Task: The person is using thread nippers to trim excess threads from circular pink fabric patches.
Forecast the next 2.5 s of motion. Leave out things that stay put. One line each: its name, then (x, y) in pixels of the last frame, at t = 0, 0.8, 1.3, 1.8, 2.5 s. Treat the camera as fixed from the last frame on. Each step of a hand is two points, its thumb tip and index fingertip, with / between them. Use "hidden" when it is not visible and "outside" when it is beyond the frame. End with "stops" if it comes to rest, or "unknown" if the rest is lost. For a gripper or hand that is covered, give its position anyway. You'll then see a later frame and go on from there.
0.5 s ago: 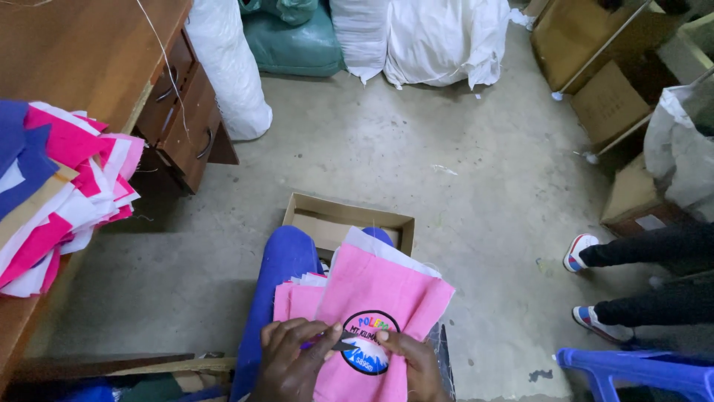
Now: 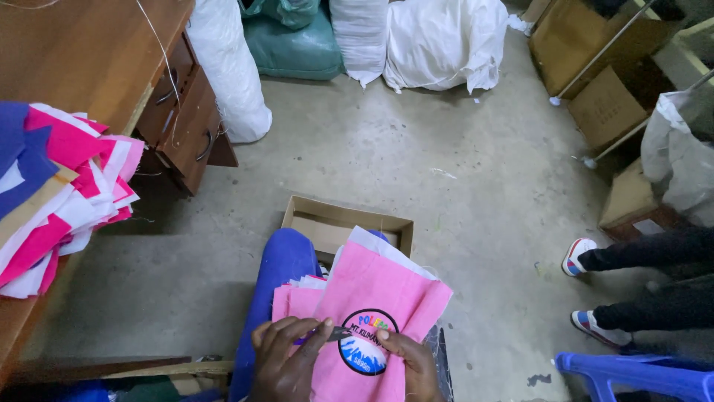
right hand: (387, 335)/(372, 336) (385, 346)/(374, 345) (383, 341)/(369, 338) (382, 341)/(368, 344) (379, 349)/(366, 344)

